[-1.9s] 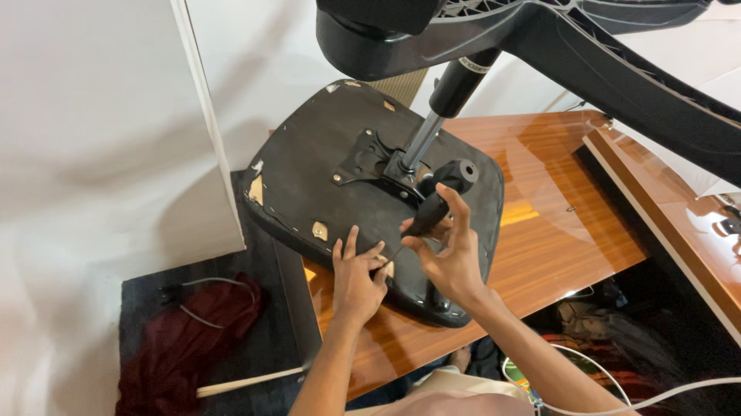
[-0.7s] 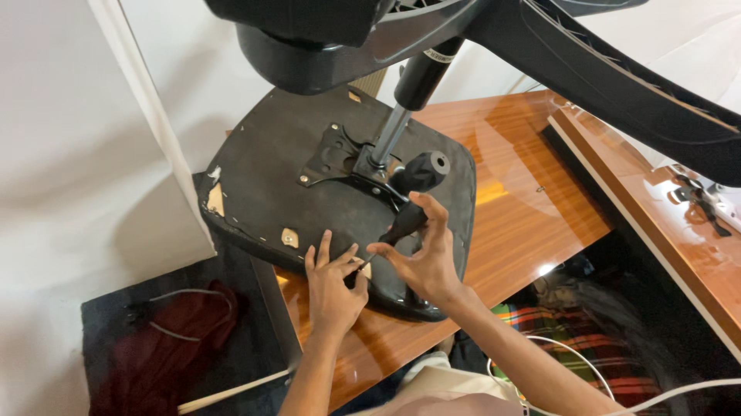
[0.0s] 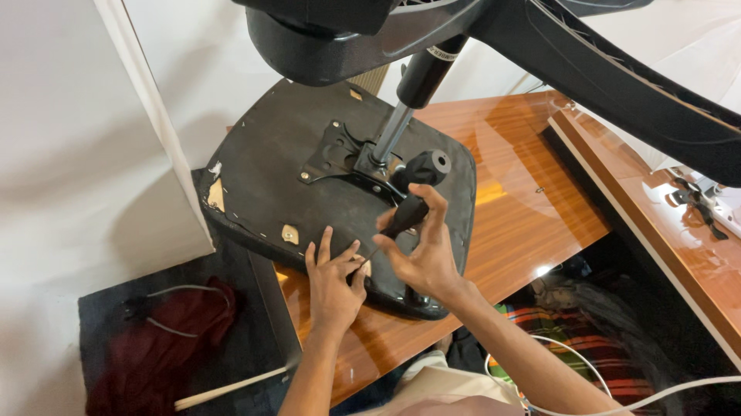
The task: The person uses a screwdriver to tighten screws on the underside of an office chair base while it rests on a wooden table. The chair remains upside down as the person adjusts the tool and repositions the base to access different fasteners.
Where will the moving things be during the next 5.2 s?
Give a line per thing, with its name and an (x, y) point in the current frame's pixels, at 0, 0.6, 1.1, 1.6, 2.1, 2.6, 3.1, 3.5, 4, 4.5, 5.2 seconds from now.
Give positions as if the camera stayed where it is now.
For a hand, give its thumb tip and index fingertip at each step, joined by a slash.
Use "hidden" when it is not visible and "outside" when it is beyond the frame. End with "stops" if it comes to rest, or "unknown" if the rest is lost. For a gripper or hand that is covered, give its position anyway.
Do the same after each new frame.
left hand: (365, 265)/(366, 262) (360, 276)/(363, 266) (355, 269)/(361, 259) (355, 268)/(360, 259) (359, 267)/(362, 267) (359, 275)/(361, 265) (357, 275)/(361, 266) (359, 275)/(361, 268) (354, 277)/(360, 277) (358, 275)/(360, 272) (360, 278)/(363, 271)

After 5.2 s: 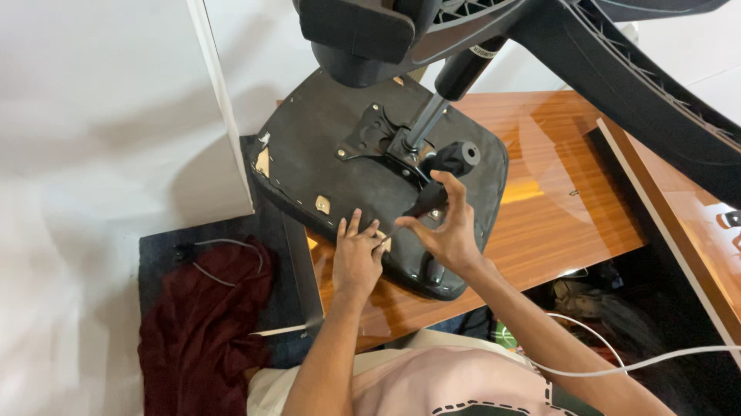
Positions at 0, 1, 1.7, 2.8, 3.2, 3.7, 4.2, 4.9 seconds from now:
left hand: (381, 247)/(384, 240) (378, 265)/(376, 232) (365, 265)/(376, 237) (365, 265)/(377, 237) (363, 268)/(375, 239) (364, 268)/(376, 239) (366, 277)/(374, 240) (369, 264)/(375, 237)
right hand: (400, 221)/(437, 173) (403, 220)/(449, 183) (403, 215)/(442, 168) (411, 211)/(425, 168) (414, 214)/(423, 174) (413, 215)/(419, 178) (411, 216)/(425, 182) (406, 212)/(425, 174)

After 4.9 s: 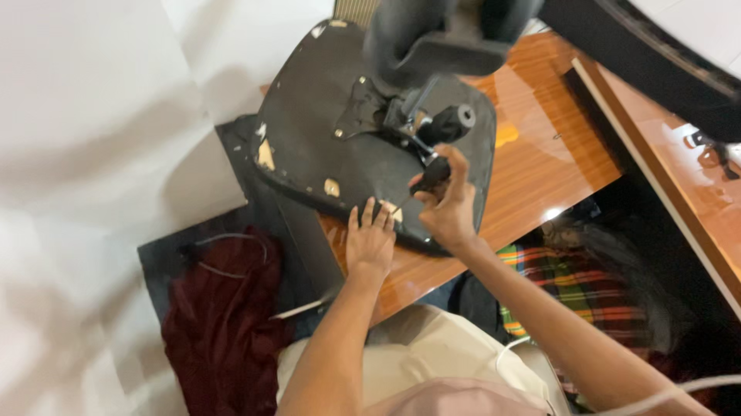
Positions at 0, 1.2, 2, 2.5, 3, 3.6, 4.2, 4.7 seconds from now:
left hand: (387, 244)/(389, 217) (383, 257)/(397, 213) (387, 262)/(396, 212) stops
right hand: (423, 190)/(441, 150) (428, 194)/(447, 151) (422, 194)/(444, 147) (429, 195)/(437, 155) (422, 199)/(432, 160) stops

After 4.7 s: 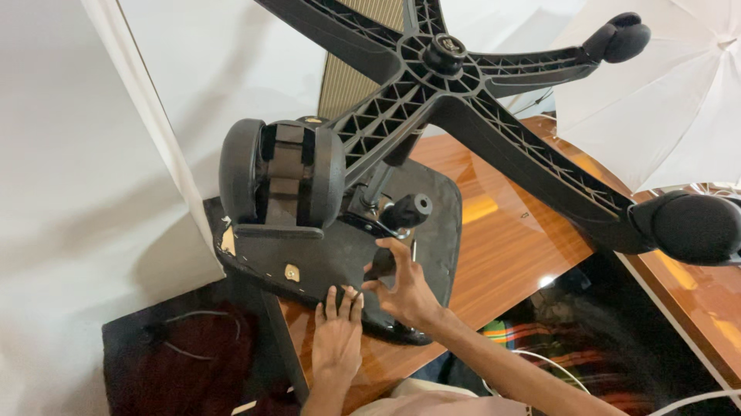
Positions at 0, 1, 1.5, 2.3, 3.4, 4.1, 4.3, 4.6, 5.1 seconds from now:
left hand: (351, 345)/(356, 295) (351, 341)/(356, 290) (351, 339)/(356, 294) (348, 339)/(356, 290) (347, 343)/(353, 304) (350, 344)/(353, 304) (353, 325)/(345, 312) (348, 297)/(347, 293) (350, 298)/(349, 294)

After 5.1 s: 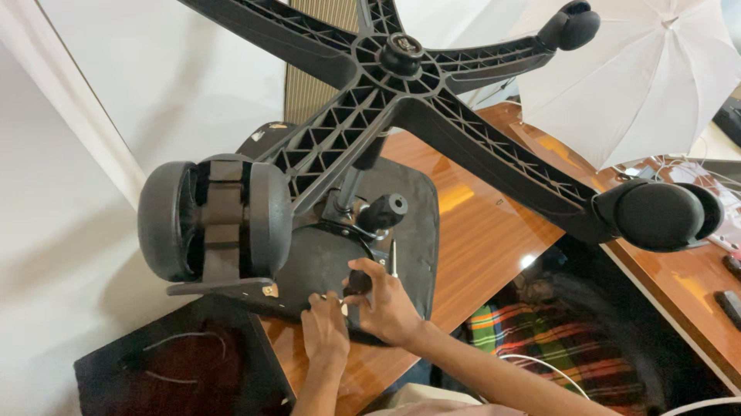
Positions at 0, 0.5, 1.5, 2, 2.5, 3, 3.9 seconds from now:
screwdriver with thick black handle: (357, 284) (352, 288) (354, 278) (350, 282) (349, 282) (348, 280) (349, 267)
right hand: (357, 296)/(355, 260) (355, 299)/(349, 265) (337, 295)/(352, 249) (345, 295)/(346, 260) (347, 298)/(350, 264) (346, 293)/(344, 258) (334, 287)/(352, 235)

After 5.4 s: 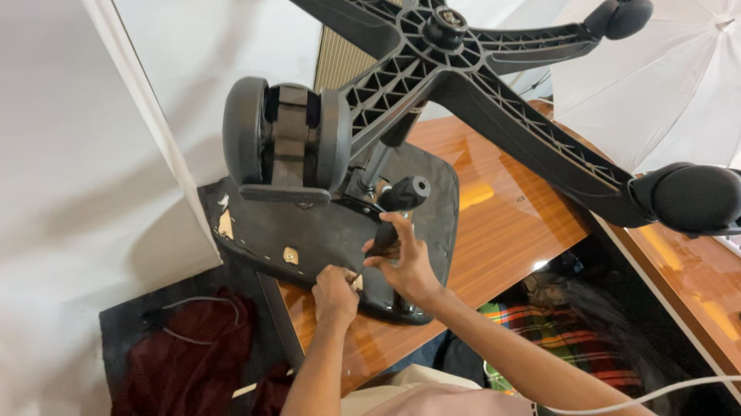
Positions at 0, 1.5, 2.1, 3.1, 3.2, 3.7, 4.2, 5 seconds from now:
screwdriver with thick black handle: (381, 243) (456, 235) (442, 171) (417, 189) (413, 190) (394, 207) (402, 221) (429, 248)
screwdriver with long silver shaft: (402, 298) (402, 298) (402, 298) (402, 298) (402, 298) (402, 298) (402, 298) (416, 253)
left hand: (354, 284)/(356, 277) (365, 308)/(363, 308) (408, 306)/(392, 311) (416, 316)/(374, 321) (406, 317)/(357, 323) (310, 310)/(264, 314) (276, 284)/(255, 239) (436, 301)/(415, 283)
right hand: (370, 259)/(384, 216) (445, 243)/(456, 254) (431, 188)/(430, 174) (403, 204)/(411, 181) (398, 205)/(409, 185) (372, 212)/(386, 201) (386, 236)/(401, 236) (416, 265)/(435, 265)

